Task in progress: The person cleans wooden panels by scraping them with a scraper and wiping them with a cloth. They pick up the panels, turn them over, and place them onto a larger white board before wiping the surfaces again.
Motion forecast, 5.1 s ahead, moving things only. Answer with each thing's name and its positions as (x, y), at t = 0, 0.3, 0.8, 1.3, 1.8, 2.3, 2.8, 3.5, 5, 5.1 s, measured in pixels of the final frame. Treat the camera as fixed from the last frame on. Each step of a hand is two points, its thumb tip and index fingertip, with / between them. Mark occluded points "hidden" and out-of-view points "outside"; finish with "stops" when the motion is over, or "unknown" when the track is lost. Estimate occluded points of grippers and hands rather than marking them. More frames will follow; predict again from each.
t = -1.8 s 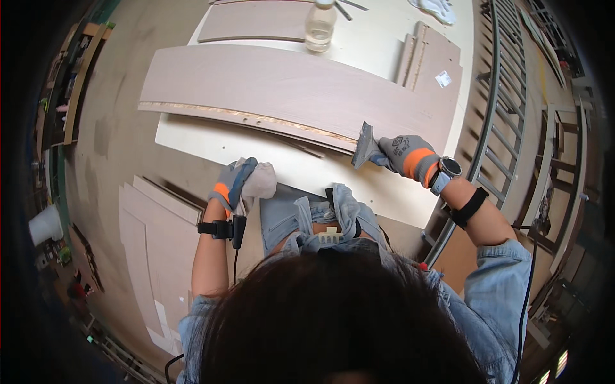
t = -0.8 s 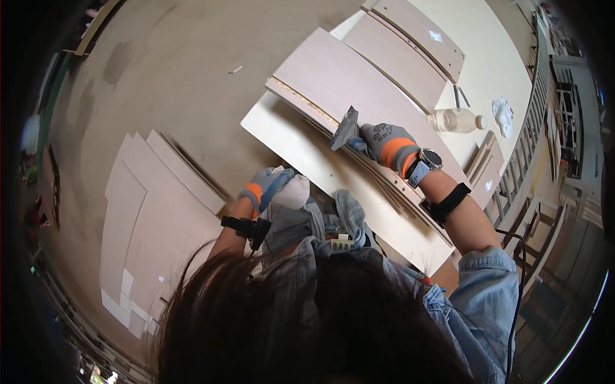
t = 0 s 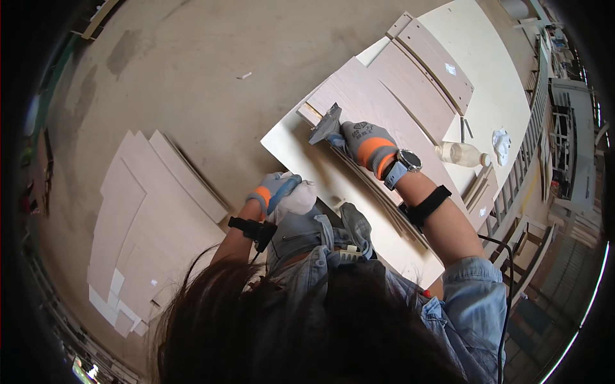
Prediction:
scraper with yellow handle: (333, 128) (313, 113) (314, 84) (437, 222) (452, 248) (469, 210) (471, 226) stops
beige wiping cloth: (299, 199) (289, 199) (276, 171) (364, 198) (424, 227) (419, 227) (463, 252) (441, 246) (456, 216) (459, 229)
left hand: (296, 182)/(299, 184) (285, 183)/(285, 183) (266, 162)/(278, 147) (369, 187)/(369, 179) (432, 220)/(434, 205) (410, 234)/(427, 216) (471, 254)/(481, 246) (453, 231)/(458, 208) (372, 160)/(385, 130) (372, 160)/(386, 130)
right hand: (344, 140)/(349, 137) (314, 123)/(329, 123) (314, 99)/(329, 90) (430, 223)/(433, 219) (449, 241)/(452, 241) (461, 207)/(464, 209) (477, 256)/(465, 227) (460, 258)/(453, 236) (443, 214)/(453, 218) (450, 222)/(458, 229)

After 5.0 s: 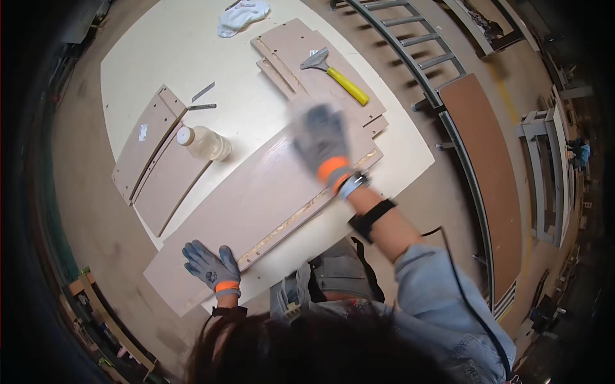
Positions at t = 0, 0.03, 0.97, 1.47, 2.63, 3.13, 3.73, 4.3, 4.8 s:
beige wiping cloth: (307, 115) (334, 105) (310, 111) (256, 150) (218, 260) (377, 141) (376, 115) (316, 227) (307, 273)
long wide grooved wooden panel: (264, 202) (264, 202) (264, 202) (264, 202) (269, 191) (266, 193) (259, 192) (253, 196) (271, 217)
left hand: (224, 247)/(194, 240) (224, 247)/(194, 239) (225, 247)/(195, 241) (194, 288)/(180, 296) (175, 282)/(167, 278) (169, 284)/(163, 284) (183, 305)/(190, 298) (201, 318)/(210, 313) (239, 337)/(240, 329)
right hand: (297, 146)/(311, 120) (316, 127)/(335, 104) (294, 142)/(303, 110) (246, 176)/(251, 142) (227, 286)/(222, 261) (364, 159)/(383, 142) (375, 120)/(372, 119) (322, 211)/(314, 210) (293, 256)/(287, 261)

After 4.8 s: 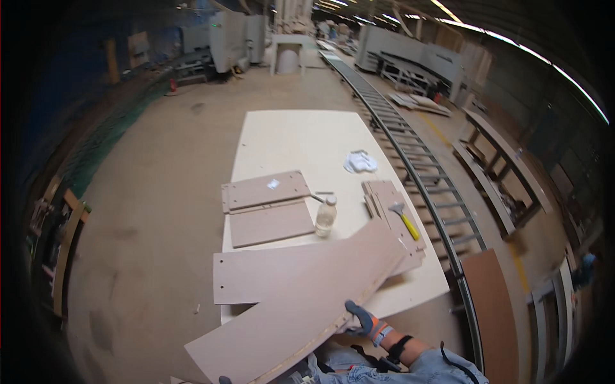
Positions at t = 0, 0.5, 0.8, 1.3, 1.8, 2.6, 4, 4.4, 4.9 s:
beige wiping cloth: (348, 324) (358, 378) outside outside outside hidden hidden hidden hidden
long wide grooved wooden panel: (307, 305) (346, 299) (314, 380) outside hidden hidden hidden hidden outside
left hand: (225, 369)/(227, 366) outside outside unknown
right hand: (348, 303)/(335, 312) (394, 304)/(397, 301) (372, 356)/(372, 350) outside unknown

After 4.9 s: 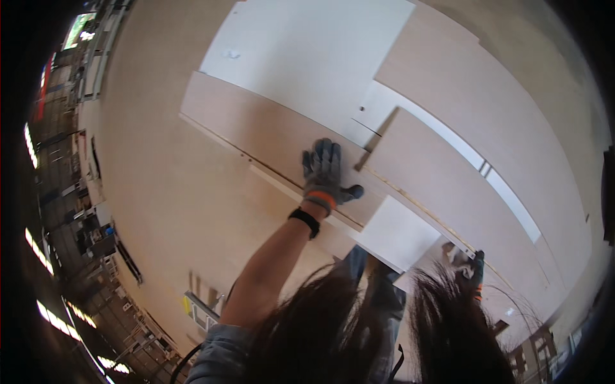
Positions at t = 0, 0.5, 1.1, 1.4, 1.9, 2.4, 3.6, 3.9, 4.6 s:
beige wiping cloth: (456, 256) (456, 257) (457, 255) (461, 258) (457, 257) (458, 255) (457, 242) (459, 240) (448, 240)
long wide grooved wooden panel: (452, 192) (451, 191) (459, 194) (456, 193) (454, 193) (458, 186) (449, 179) (460, 179) (459, 174)
narrow grooved wooden panel: (274, 146) (277, 146) (291, 147) (291, 142) (296, 156) (289, 154) (291, 155) (297, 158) (284, 160)
left hand: (358, 189)/(333, 144) (354, 200)/(328, 156) (360, 198)/(334, 156) (384, 189)/(366, 150) (373, 176)/(361, 138) (351, 183)/(321, 154) (343, 201)/(319, 174) (351, 195)/(324, 168) (281, 168)/(264, 187)
right hand: (477, 261)/(473, 251) (476, 255)/(464, 254) (474, 255)/(470, 245) (479, 245)/(464, 251) (480, 245)/(463, 244) (476, 242)/(456, 239) (472, 230)/(460, 229) (474, 231)/(464, 228) (464, 223)/(451, 228)

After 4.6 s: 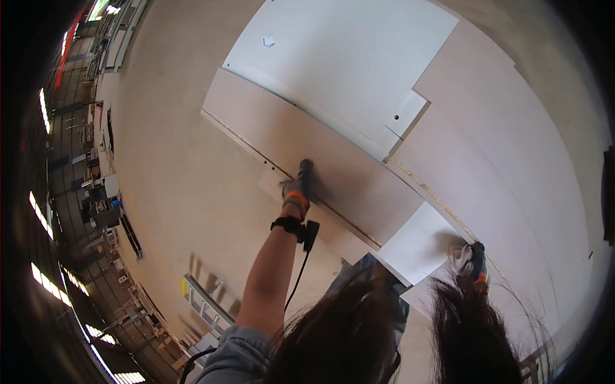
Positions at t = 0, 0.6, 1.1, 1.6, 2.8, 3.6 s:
beige wiping cloth: (459, 257) (463, 256) (454, 246) (433, 254) (414, 272) (417, 353)
narrow grooved wooden panel: (309, 156) (321, 153) (321, 153) (321, 153) (321, 161) (328, 157)
left hand: (305, 163)/(283, 179) (360, 164)/(331, 142) (430, 210)/(426, 166) (382, 179)/(344, 148) (377, 160)/(341, 129) (339, 234)/(333, 228)
right hand: (476, 243)/(464, 246) (483, 245)/(473, 248) (472, 237)/(464, 232) (448, 256)/(448, 250) (428, 261)/(421, 266) (420, 357)/(420, 351)

